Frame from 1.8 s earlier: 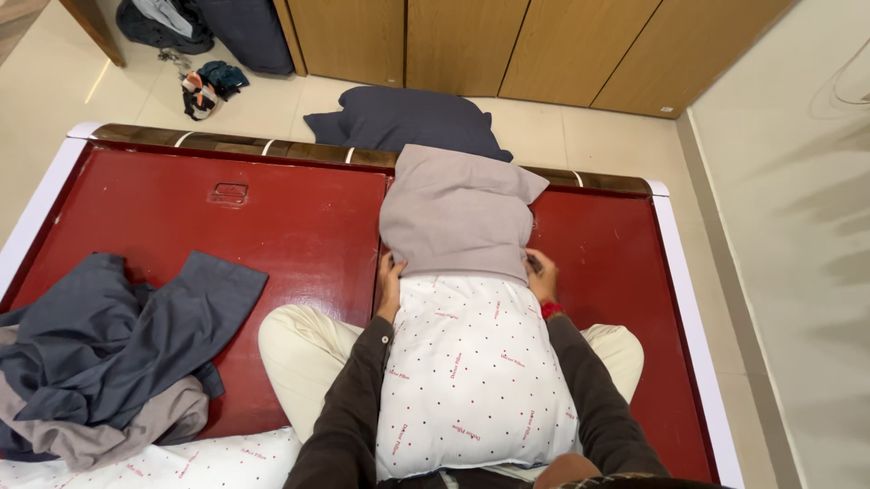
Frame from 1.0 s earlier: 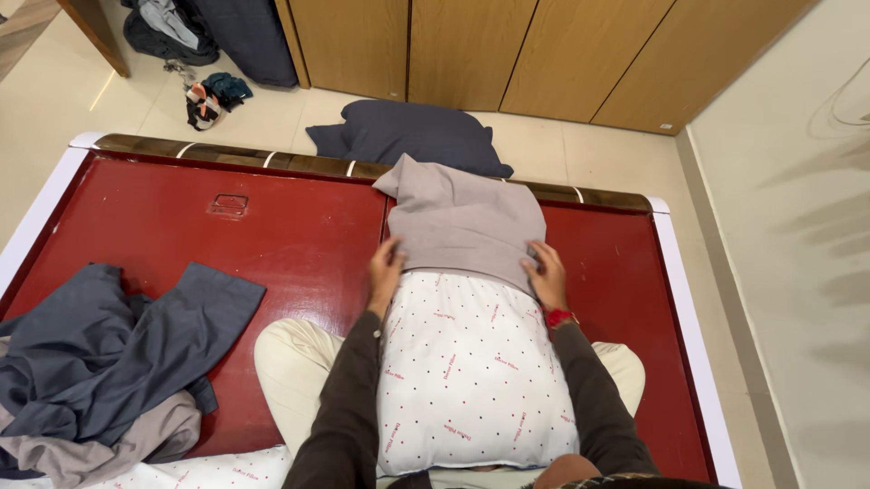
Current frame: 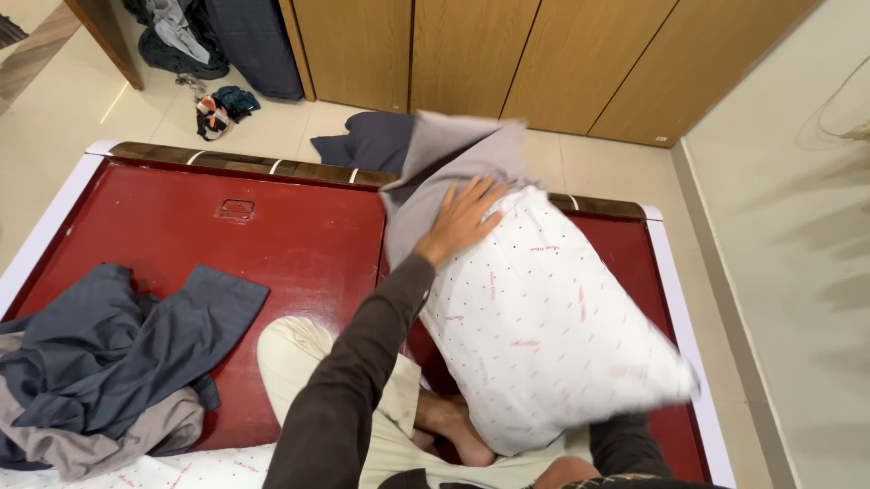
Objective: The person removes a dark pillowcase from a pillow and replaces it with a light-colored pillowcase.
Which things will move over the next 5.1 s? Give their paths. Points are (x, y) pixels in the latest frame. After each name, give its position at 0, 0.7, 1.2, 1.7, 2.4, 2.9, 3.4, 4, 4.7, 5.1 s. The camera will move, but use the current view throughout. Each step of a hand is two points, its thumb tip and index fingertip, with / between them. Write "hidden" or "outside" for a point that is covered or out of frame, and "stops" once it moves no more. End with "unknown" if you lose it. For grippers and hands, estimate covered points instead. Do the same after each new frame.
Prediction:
white dotted pillow: (537, 312) (461, 334) (455, 356) (460, 360) (464, 365) (478, 346) (470, 375) (484, 321) (471, 363) (471, 364)
light gray pillowcase: (449, 170) (452, 208) (450, 225) (456, 231) (470, 232) (469, 205) (473, 254) (492, 174) (471, 235) (472, 237)
left hand: (496, 219)/(499, 188) (443, 258)/(442, 249) (420, 268)/(414, 258) (399, 277)/(398, 268) (411, 268)/(408, 259) (418, 243)/(415, 240) (415, 279)/(404, 270) (436, 225)/(420, 207) (418, 286)/(414, 285) (412, 283)/(410, 284)
right hand: (563, 282)/(564, 263) (547, 324)/(542, 308) (501, 285)/(502, 276) (529, 308)/(526, 289) (515, 285)/(525, 265) (534, 253)/(532, 237) (537, 294)/(534, 291) (548, 237)/(556, 216) (543, 287)/(540, 293) (530, 297)/(533, 292)

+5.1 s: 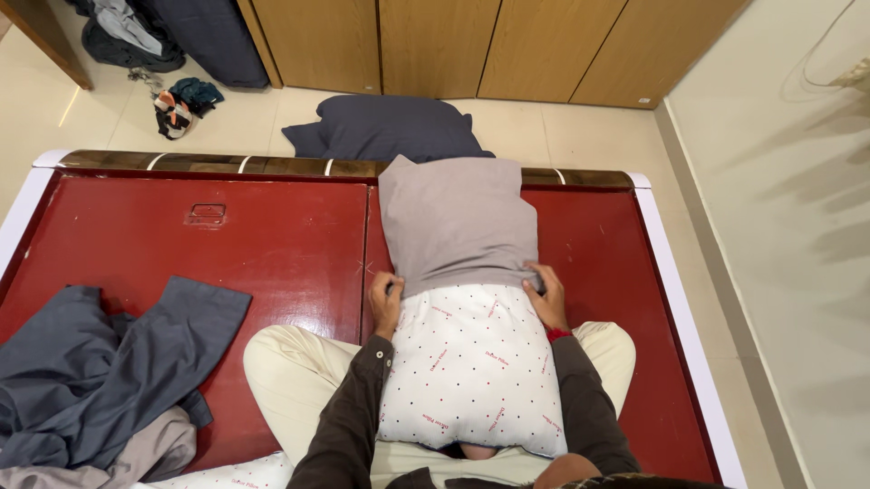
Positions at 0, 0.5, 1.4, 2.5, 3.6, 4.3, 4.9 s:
white dotted pillow: (470, 353) (467, 360) (471, 358) (457, 357) (468, 307) (459, 341) (469, 331)
light gray pillowcase: (459, 224) (450, 230) (443, 228) (438, 233) (458, 185) (445, 216) (459, 215)
left hand: (403, 277)/(401, 278) (394, 283)/(395, 281) (433, 300)/(438, 291) (393, 269)/(390, 258) (445, 222)/(438, 190) (407, 290)/(397, 265) (391, 278)/(392, 258)
right hand: (524, 280)/(527, 275) (512, 294)/(521, 280) (498, 260)/(492, 240) (505, 259)/(506, 264) (606, 246)/(596, 242) (475, 272)/(467, 249) (523, 255)/(523, 244)

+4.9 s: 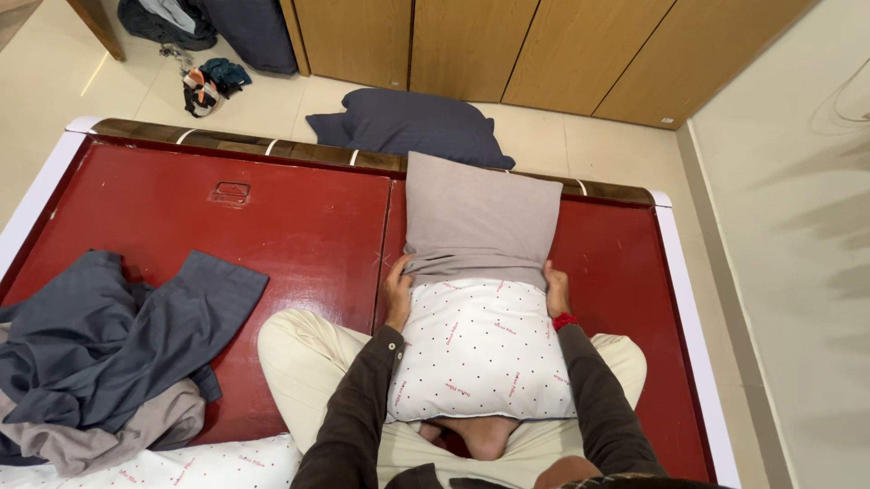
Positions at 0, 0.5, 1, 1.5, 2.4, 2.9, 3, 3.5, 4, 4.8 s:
white dotted pillow: (478, 337) (476, 344) (478, 350) (478, 361) (477, 356) (472, 355) (472, 348) (486, 326) (471, 376) (468, 378)
light gray pillowcase: (478, 221) (467, 228) (476, 237) (474, 252) (484, 246) (473, 247) (476, 240) (455, 215) (439, 257) (460, 261)
left hand: (406, 277)/(408, 258) (411, 277)/(407, 266) (404, 279)/(406, 268) (399, 272)/(417, 274) (422, 271)/(426, 261) (412, 272)/(417, 270) (413, 268)/(419, 265) (480, 234)/(478, 204) (470, 323)/(465, 315) (408, 293)/(395, 285)
right hand: (539, 267)/(539, 255) (530, 264)/(531, 260) (535, 274)/(535, 265) (531, 258)/(536, 274) (529, 274)/(529, 271) (521, 277)/(526, 260) (523, 270)/(530, 255) (574, 273)/(570, 262) (485, 268)/(486, 249) (511, 288)/(517, 298)

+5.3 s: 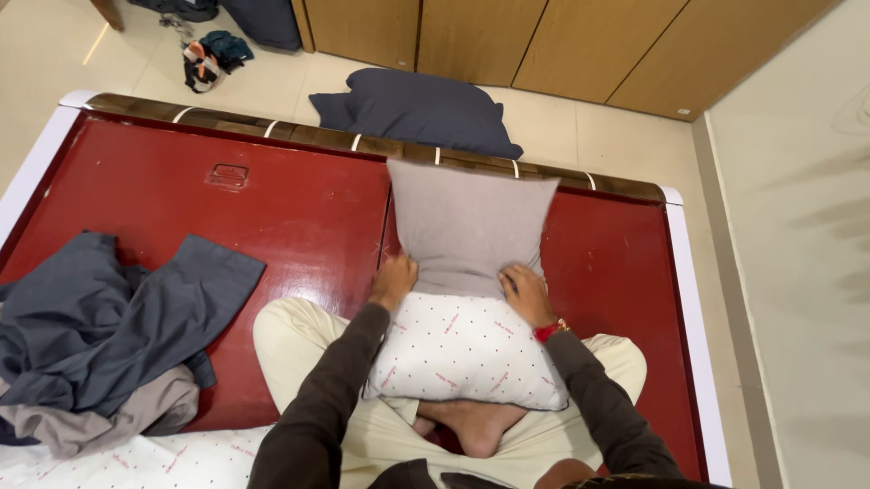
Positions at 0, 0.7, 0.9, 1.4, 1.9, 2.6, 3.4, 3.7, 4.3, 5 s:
white dotted pillow: (465, 340) (472, 351) (469, 346) (464, 346) (465, 303) (458, 300) (464, 285) (474, 278) (455, 303) (470, 304)
light gray pillowcase: (469, 231) (470, 239) (472, 233) (471, 232) (487, 185) (484, 200) (448, 184) (458, 182) (449, 197) (485, 207)
left hand: (413, 255)/(407, 250) (468, 246)/(461, 206) (471, 243)/(463, 204) (430, 239)/(416, 208) (426, 237)/(418, 214) (422, 257)/(433, 223) (445, 303)/(460, 277) (411, 286)/(394, 273) (402, 272)/(397, 269) (407, 275)/(402, 272)
right hand: (505, 273)/(505, 273) (472, 240)/(486, 211) (475, 234)/(489, 206) (507, 248)/(533, 214) (521, 256)/(536, 227) (508, 277)/(516, 266) (476, 247)/(468, 237) (402, 225)/(396, 215) (472, 272)/(467, 266) (539, 274)/(537, 267)

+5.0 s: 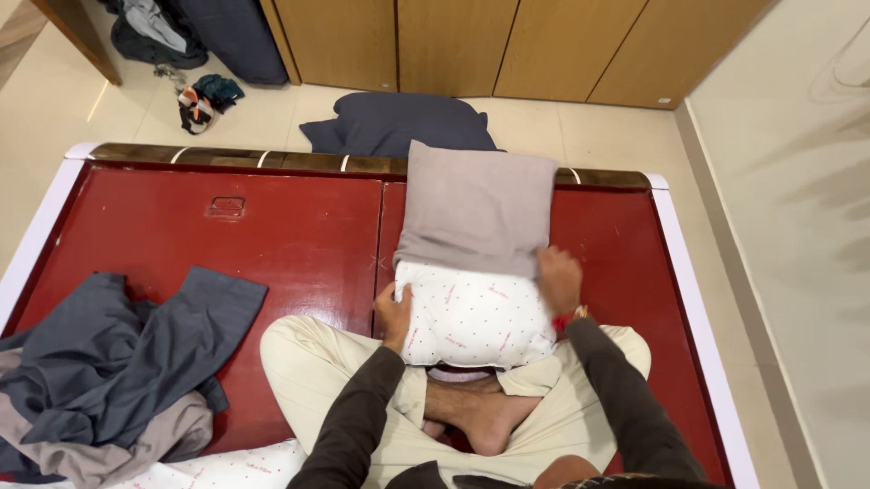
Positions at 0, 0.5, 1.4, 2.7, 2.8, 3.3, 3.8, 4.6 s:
white dotted pillow: (473, 307) (473, 316) (464, 324) (494, 214) (512, 220) (505, 308) (479, 266) (481, 275)
light gray pillowcase: (477, 211) (498, 223) (467, 217) (480, 106) (514, 124) (524, 209) (474, 155) (456, 180)
left hand: (407, 285)/(403, 283) (410, 283)/(404, 282) (433, 311)/(422, 289) (489, 262)/(486, 204) (541, 280)/(548, 227) (452, 266)/(439, 239) (426, 221)/(414, 215) (413, 287)/(406, 283)
right hand: (538, 270)/(535, 263) (559, 305)/(559, 297) (413, 274)/(394, 269) (497, 261)/(487, 251) (462, 271)/(452, 261) (578, 285)/(595, 265) (541, 216)/(542, 202) (399, 252)/(396, 244)

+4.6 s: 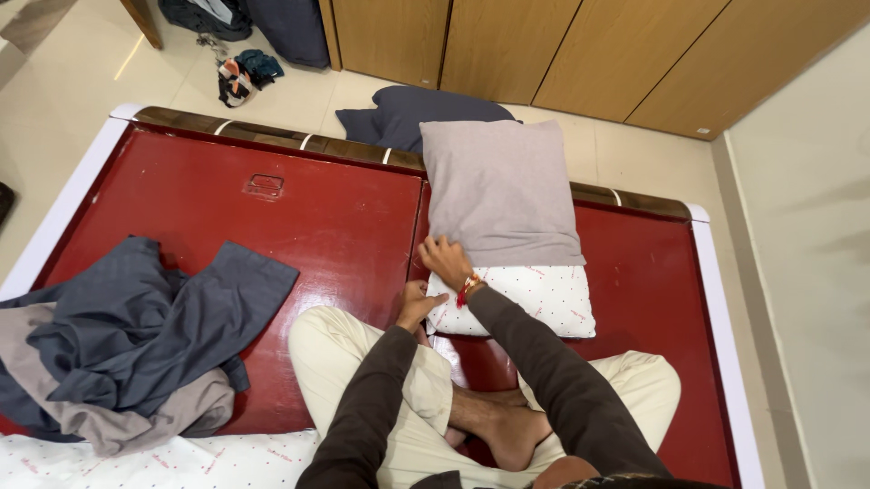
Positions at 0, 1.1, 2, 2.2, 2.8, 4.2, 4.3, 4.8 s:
white dotted pillow: (514, 291) (508, 289) (502, 298) (497, 297) (513, 285) (480, 290) (478, 289) (479, 312)
light gray pillowcase: (500, 194) (479, 194) (485, 197) (483, 196) (500, 196) (519, 196) (518, 195) (512, 211)
left hand: (444, 296)/(437, 290) (430, 280)/(427, 265) (493, 329)/(498, 288) (491, 325)/(489, 284) (494, 326)/(491, 280) (501, 315)/(516, 290) (505, 328)/(525, 299) (455, 322)/(440, 303)
right hand: (435, 259)/(432, 251) (446, 265)/(439, 257) (515, 271)/(524, 246) (519, 280)/(514, 268) (580, 246)/(588, 219) (566, 285)/(560, 258) (555, 273)/(552, 245) (501, 285)/(489, 271)

